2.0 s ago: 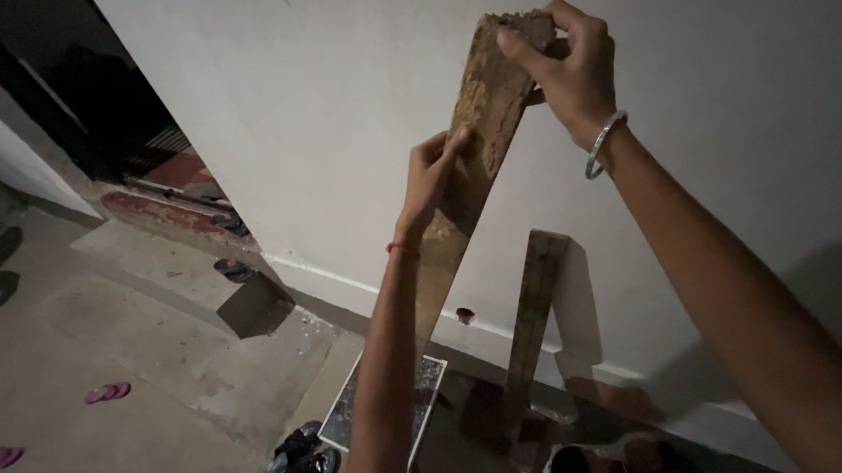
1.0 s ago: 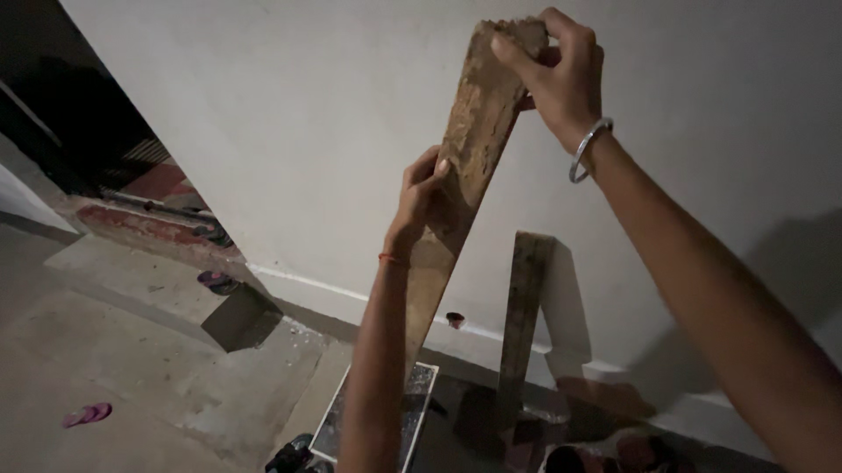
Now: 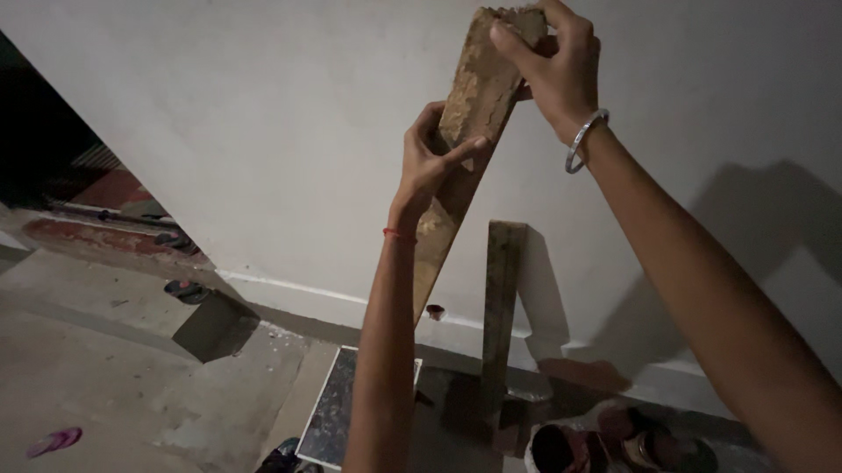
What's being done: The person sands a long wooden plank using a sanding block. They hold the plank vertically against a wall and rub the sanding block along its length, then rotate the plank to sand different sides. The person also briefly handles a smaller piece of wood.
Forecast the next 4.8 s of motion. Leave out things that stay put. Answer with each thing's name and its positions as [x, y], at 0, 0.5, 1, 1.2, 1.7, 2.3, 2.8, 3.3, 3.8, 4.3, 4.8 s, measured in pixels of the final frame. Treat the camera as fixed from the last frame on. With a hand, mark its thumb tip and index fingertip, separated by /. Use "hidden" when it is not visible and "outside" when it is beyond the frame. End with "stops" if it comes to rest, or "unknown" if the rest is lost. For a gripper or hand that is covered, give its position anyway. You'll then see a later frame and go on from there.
long wooden plank: [443, 210] [451, 211] [466, 212] [474, 209] [482, 212] [491, 218] [498, 223] [494, 229] [498, 223] [478, 215] [474, 207]
left hand: [486, 140]/[467, 111] [494, 139]/[471, 105] [513, 127]/[481, 118] [521, 121]/[487, 124] [531, 134]/[503, 125] [537, 147]/[513, 130] [544, 151]/[516, 137] [544, 138]/[526, 134] [534, 132]/[527, 126] [500, 134]/[492, 123] [485, 141]/[483, 121]
right hand: [497, 31]/[510, 24] [502, 31]/[518, 34] [512, 38]/[535, 51] [521, 38]/[542, 51] [547, 42]/[560, 48] [559, 55]/[569, 58] [568, 62]/[576, 68] [553, 100]/[585, 70] [589, 63]/[594, 76] [580, 46]/[565, 53] [562, 41]/[552, 27]

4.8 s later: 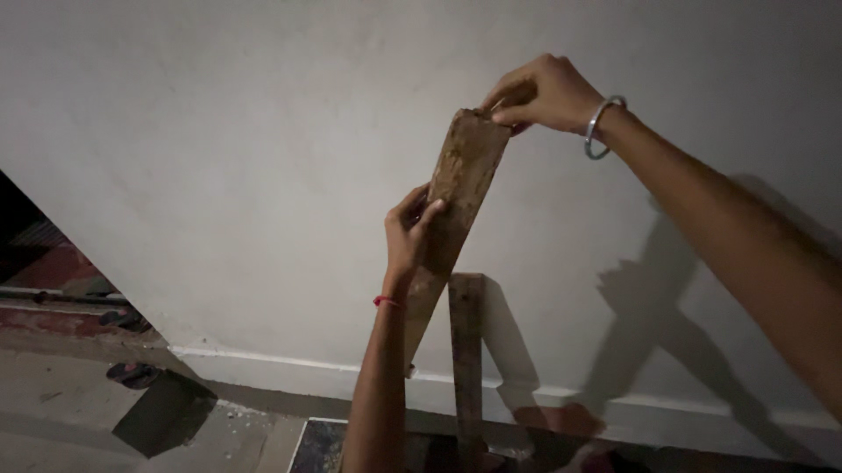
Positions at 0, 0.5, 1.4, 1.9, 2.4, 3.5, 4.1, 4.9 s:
long wooden plank: [434, 263] [410, 264] [376, 289] [345, 281] [374, 285] [387, 353] [391, 348] [428, 333]
left hand: [439, 201]/[436, 183] [410, 197]/[411, 181] [346, 273]/[325, 252] [301, 415]/[343, 408] [331, 401]/[363, 373] [392, 352]/[377, 350] [444, 364]/[420, 352] [537, 416]/[514, 401]
right hand: [497, 116]/[487, 105] [465, 106]/[462, 104] [397, 144]/[408, 126] unknown

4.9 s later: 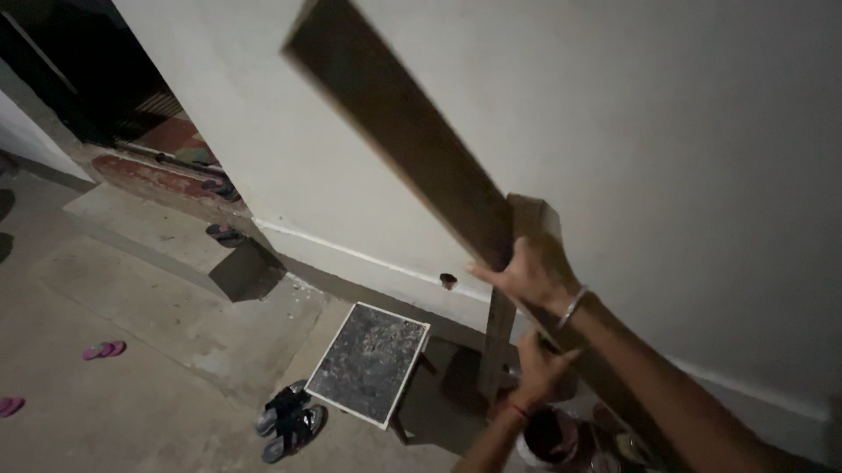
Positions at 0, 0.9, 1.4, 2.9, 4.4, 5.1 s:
long wooden plank: [493, 243] [512, 233] [504, 265] [501, 324] [479, 336] [483, 329]
left hand: [582, 348]/[562, 330] [467, 87]/[513, 68] [511, 191]/[494, 163] [510, 291]/[474, 267] [448, 243]/[470, 267] [466, 263]/[474, 265]
right hand: [469, 274]/[502, 205] [488, 283]/[522, 226] [505, 306]/[504, 253] [492, 265]/[489, 242] [466, 286]/[469, 252] [486, 271]/[481, 249]

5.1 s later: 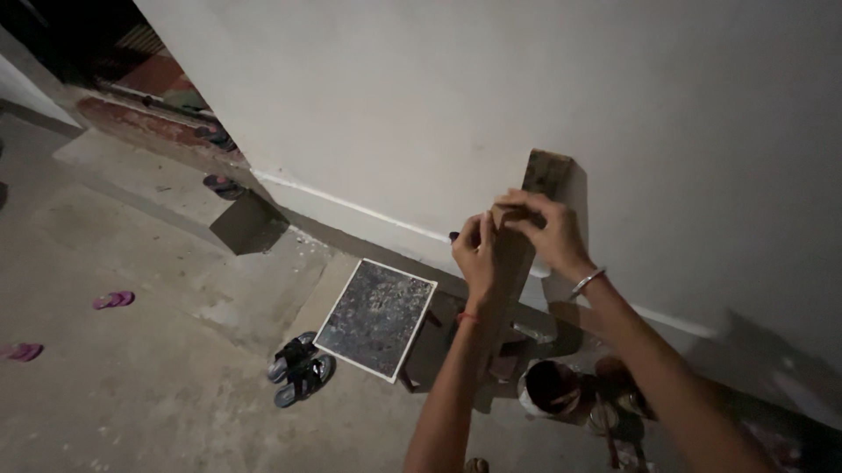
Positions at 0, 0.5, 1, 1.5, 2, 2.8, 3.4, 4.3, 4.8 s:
left hand: [485, 214]/[493, 217] [503, 222]/[502, 206] [514, 231]/[516, 217] [509, 209]/[501, 189] [492, 181]/[495, 179] [499, 223]/[492, 220] [498, 255]/[480, 233] [501, 273]/[494, 255] [504, 285]/[493, 274]
right hand: [508, 223]/[504, 200] [520, 223]/[512, 197] [528, 225]/[529, 201] [529, 222]/[530, 195] [519, 205]/[522, 184] [506, 209]/[497, 182] [498, 215]/[489, 188] [508, 224]/[496, 199] [514, 236]/[509, 190]

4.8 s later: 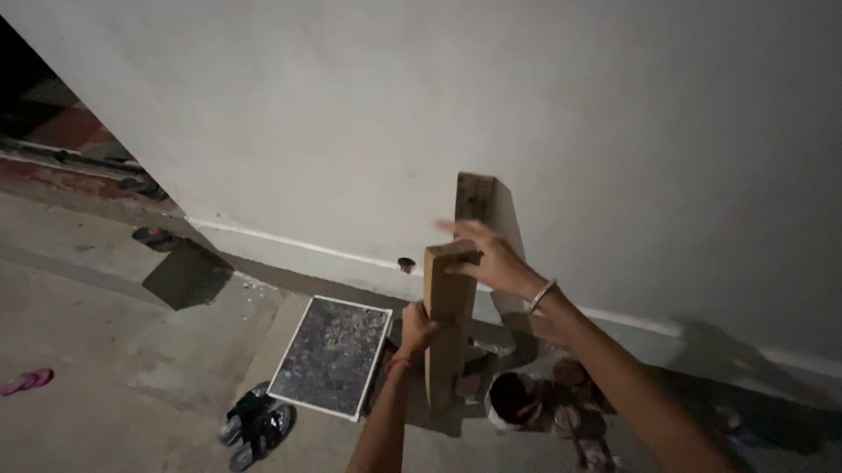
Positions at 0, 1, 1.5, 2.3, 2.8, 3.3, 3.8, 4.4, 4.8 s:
long wooden plank: [446, 322] [456, 295] [431, 278] [409, 308] [467, 331] [494, 327] [484, 321] [505, 343] [488, 329]
left hand: [451, 320]/[441, 310] [471, 303]/[444, 284] [445, 262]/[421, 251] [366, 270]/[354, 274] [345, 292]/[337, 295] [317, 314]/[318, 317] [286, 342]/[285, 322] [464, 316]/[452, 305] [410, 329]/[426, 319]
right hand: [448, 275]/[437, 231] [502, 359]/[506, 322] [523, 402]/[500, 432] [569, 371]/[554, 364] [651, 344]/[634, 344] [660, 314]/[669, 316] [665, 320]/[666, 317] [630, 320]/[626, 320] [610, 317]/[601, 314]

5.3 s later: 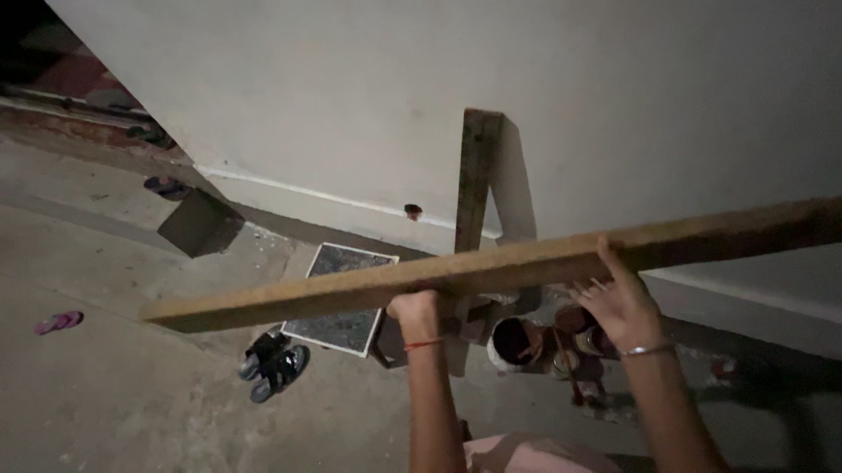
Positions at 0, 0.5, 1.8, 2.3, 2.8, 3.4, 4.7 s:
long wooden plank: [507, 265] [506, 265] [501, 261] [492, 238] [460, 241] [462, 239] [467, 237]
left hand: [384, 287]/[396, 263] [372, 277]/[385, 252] [400, 256]/[426, 218] [385, 248]/[402, 223] [371, 258]/[388, 244] [383, 258]/[396, 245] [385, 270]/[405, 244]
right hand: [602, 250]/[598, 252] [599, 250]/[599, 238] [599, 259]/[590, 256] [567, 223]/[556, 221] [506, 265]/[505, 269] [413, 283]/[405, 252] [439, 285]/[421, 240]

